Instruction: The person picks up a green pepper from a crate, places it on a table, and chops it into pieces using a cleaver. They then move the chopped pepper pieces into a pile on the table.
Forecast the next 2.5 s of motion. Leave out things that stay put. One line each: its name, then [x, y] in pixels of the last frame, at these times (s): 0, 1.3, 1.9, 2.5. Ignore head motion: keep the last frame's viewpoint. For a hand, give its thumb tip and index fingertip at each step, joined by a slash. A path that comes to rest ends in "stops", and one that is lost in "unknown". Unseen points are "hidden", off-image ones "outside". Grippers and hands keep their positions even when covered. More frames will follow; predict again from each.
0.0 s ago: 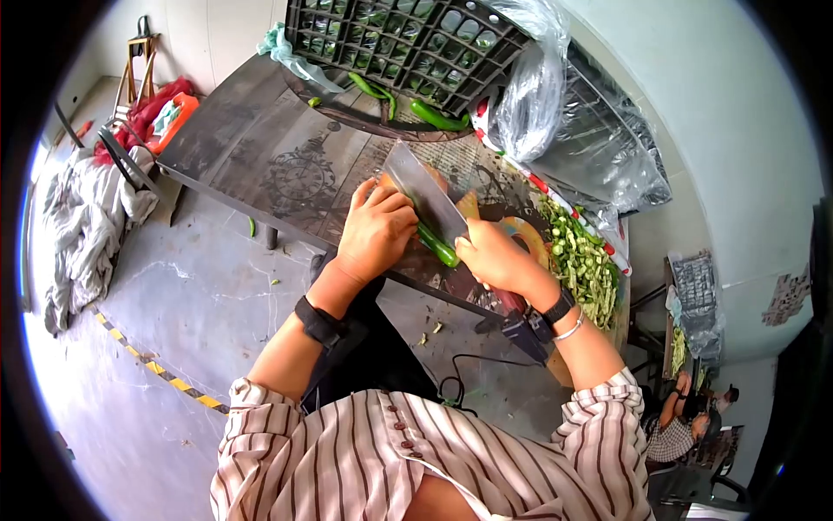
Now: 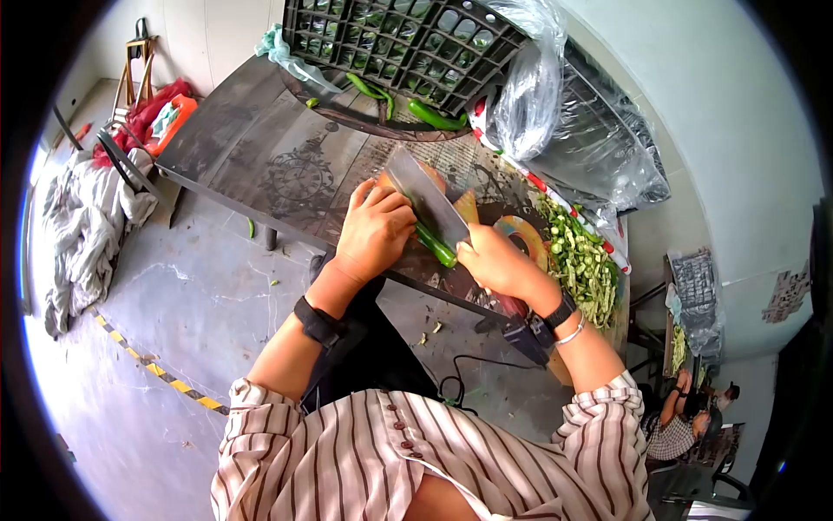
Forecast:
steel cleaver: [429, 201] [465, 235] [470, 236] [478, 239]
left hand: [410, 225]/[410, 220] [410, 226]/[411, 221] [424, 231]/[436, 214] [422, 231]/[427, 221]
right hand: [459, 244]/[469, 252] [489, 273]/[491, 283] [490, 277]/[497, 290] [498, 278]/[503, 288]

